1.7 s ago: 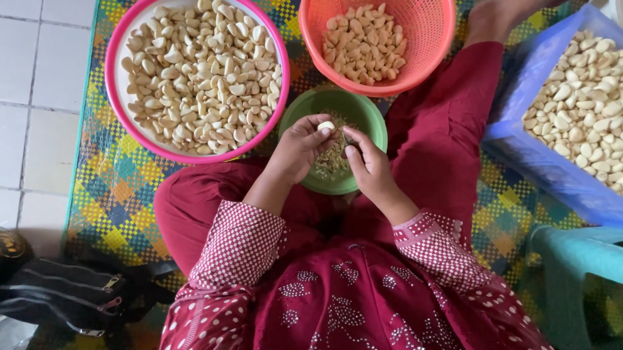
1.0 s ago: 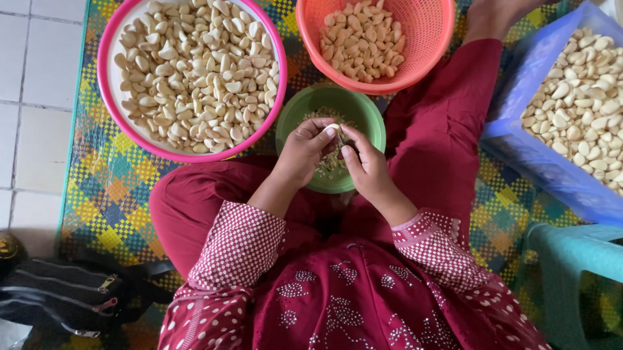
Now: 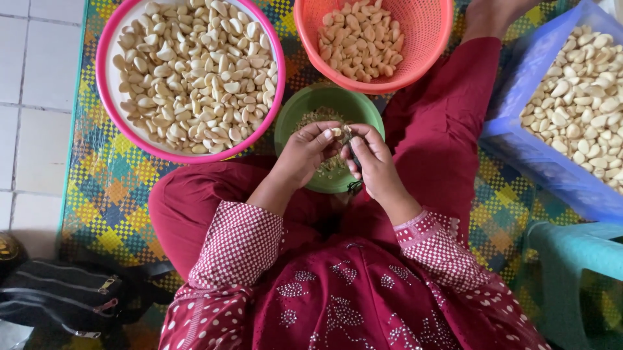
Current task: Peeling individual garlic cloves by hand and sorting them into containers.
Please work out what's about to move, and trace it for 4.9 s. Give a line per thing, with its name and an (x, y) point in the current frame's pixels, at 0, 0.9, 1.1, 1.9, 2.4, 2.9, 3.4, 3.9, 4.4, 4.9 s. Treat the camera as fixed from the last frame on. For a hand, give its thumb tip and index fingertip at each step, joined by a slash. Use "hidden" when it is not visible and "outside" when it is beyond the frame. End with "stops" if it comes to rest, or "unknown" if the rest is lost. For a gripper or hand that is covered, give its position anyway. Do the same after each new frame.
small black-handled knife: (353, 156) (350, 145) (348, 144) (347, 144) (356, 155) (347, 144) (349, 145) (348, 142) (364, 139) (361, 161)
garlic clove: (336, 132) (334, 129) (335, 133) (339, 141) (344, 88) hidden hidden hidden hidden hidden
garlic clove: hidden hidden hidden hidden hidden hidden hidden (291, 104) (346, 139) (337, 85)
left hand: (333, 132)/(338, 124) (335, 132)/(334, 116) (336, 135)/(336, 128) (337, 142)/(338, 137) (346, 92)/(345, 83) (235, 85)/(239, 80) (241, 93)/(247, 98) (279, 107)/(283, 109) (341, 149)/(341, 129) (345, 92)/(337, 75)
right hand: (355, 138)/(347, 130) (351, 145)/(344, 126) (350, 143)/(342, 122) (351, 145)/(342, 137) (359, 133)/(349, 131) (337, 145)/(341, 141) (340, 149)/(339, 134) (343, 144)/(339, 131) (354, 138)/(353, 133) (357, 134)/(350, 133)

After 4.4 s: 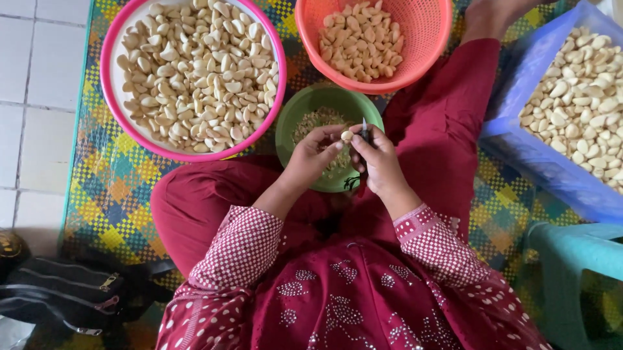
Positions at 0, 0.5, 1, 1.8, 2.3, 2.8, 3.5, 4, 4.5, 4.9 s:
small black-handled knife: (365, 136) (361, 158) (352, 158) (351, 160) (348, 161) (346, 158) (345, 157) (351, 153) (366, 153) (364, 151)
garlic clove: (347, 136) (338, 83) hidden hidden hidden hidden hidden hidden hidden hidden
garlic clove: hidden hidden hidden hidden hidden hidden (188, 60) (298, 109) (326, 128) (327, 130)
left hand: (342, 146)/(342, 126) (346, 90)/(339, 73) (219, 88)/(230, 86) (270, 96)/(277, 82) (256, 70)/(264, 45) (229, 86)/(235, 67) (190, 60)/(190, 59) (291, 113)/(289, 99) (317, 126)/(325, 113) (316, 121)/(330, 118)
right hand: (355, 136)/(354, 131) (358, 131)/(351, 131) (344, 141)/(338, 138) (349, 139)/(338, 137) (343, 141)/(333, 140) (342, 146)/(334, 143) (341, 148)/(333, 144) (349, 137)/(342, 134) (366, 134)/(356, 128) (365, 138)/(358, 123)

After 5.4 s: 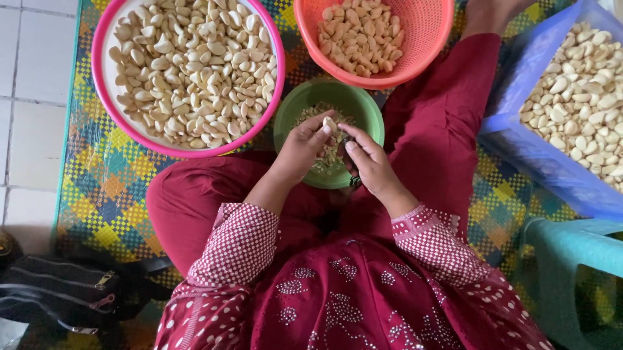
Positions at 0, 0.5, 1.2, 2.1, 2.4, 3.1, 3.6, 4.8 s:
small black-handled knife: (349, 151) (349, 141) (346, 138) (357, 141) (349, 138) (348, 144) (339, 136) (343, 139)
garlic clove: hidden hidden hidden hidden hidden hidden (317, 87) (330, 131)
left hand: (326, 130)/(329, 114) (331, 131)/(335, 122) (331, 132)/(336, 127) (328, 135)/(332, 128) (328, 133)/(329, 130) (329, 127)/(332, 122) (317, 89)/(322, 64) (325, 132)/(329, 122)
right hand: (352, 142)/(343, 123) (351, 142)/(344, 123) (349, 142)/(342, 123) (359, 132)/(349, 124) (347, 140)/(341, 122) (349, 134)/(341, 128) (341, 141)/(342, 137) (343, 142)/(337, 123)

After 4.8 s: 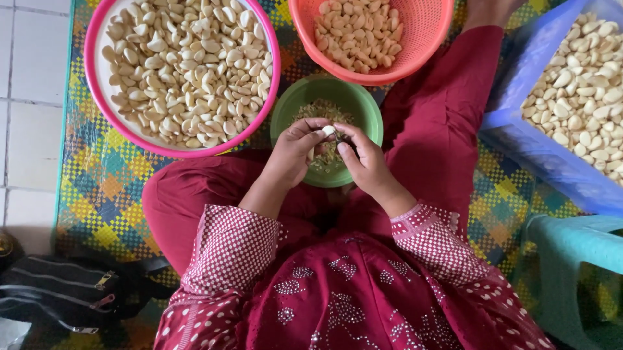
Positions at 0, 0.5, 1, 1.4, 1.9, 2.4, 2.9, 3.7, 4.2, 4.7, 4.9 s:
garlic clove: (328, 130) (326, 131) (329, 130) (329, 129) (331, 132) (333, 134) (353, 45) hidden hidden hidden hidden
garlic clove: hidden hidden hidden hidden hidden hidden hidden (311, 124) (323, 126) (330, 129) (330, 130)
left hand: (324, 131)/(327, 121) (324, 134)/(326, 125) (333, 138)/(329, 126) (331, 133)/(332, 127) (336, 136)/(335, 128) (330, 137)/(333, 127) (347, 42)/(339, 29) (302, 114)/(318, 115) (324, 128)/(328, 118) (329, 131)/(332, 126) (331, 132)/(333, 127)
right hand: (342, 142)/(336, 123) (339, 141)/(334, 127) (341, 139)/(335, 126) (338, 144)/(333, 125) (339, 144)/(334, 129) (348, 136)/(340, 130) (349, 137)/(343, 134) (354, 136)/(351, 126) (345, 145)/(341, 123) (341, 144)/(337, 124) (340, 144)/(336, 126)

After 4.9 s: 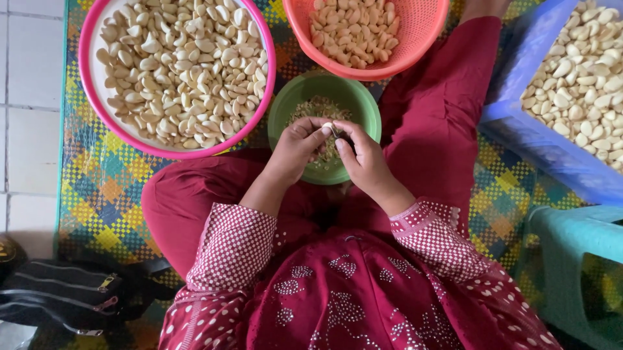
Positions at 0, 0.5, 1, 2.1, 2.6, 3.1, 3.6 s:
small black-handled knife: (338, 135) (351, 147) (350, 141) (337, 135) (336, 136) (344, 137) (339, 140)
garlic clove: (327, 126) (331, 125) (350, 41) hidden hidden hidden hidden
left hand: (328, 129)/(330, 124) (323, 127)/(329, 118) (329, 28)/(329, 18) (324, 128)/(325, 119) (325, 131)/(324, 122) (319, 124)/(316, 109) (257, 57)/(251, 28)
right hand: (337, 141)/(333, 122) (350, 130)/(343, 126) (346, 133)/(342, 113) (338, 140)/(330, 120) (336, 140)/(328, 124) (349, 127)/(341, 120) (331, 142)/(334, 139)

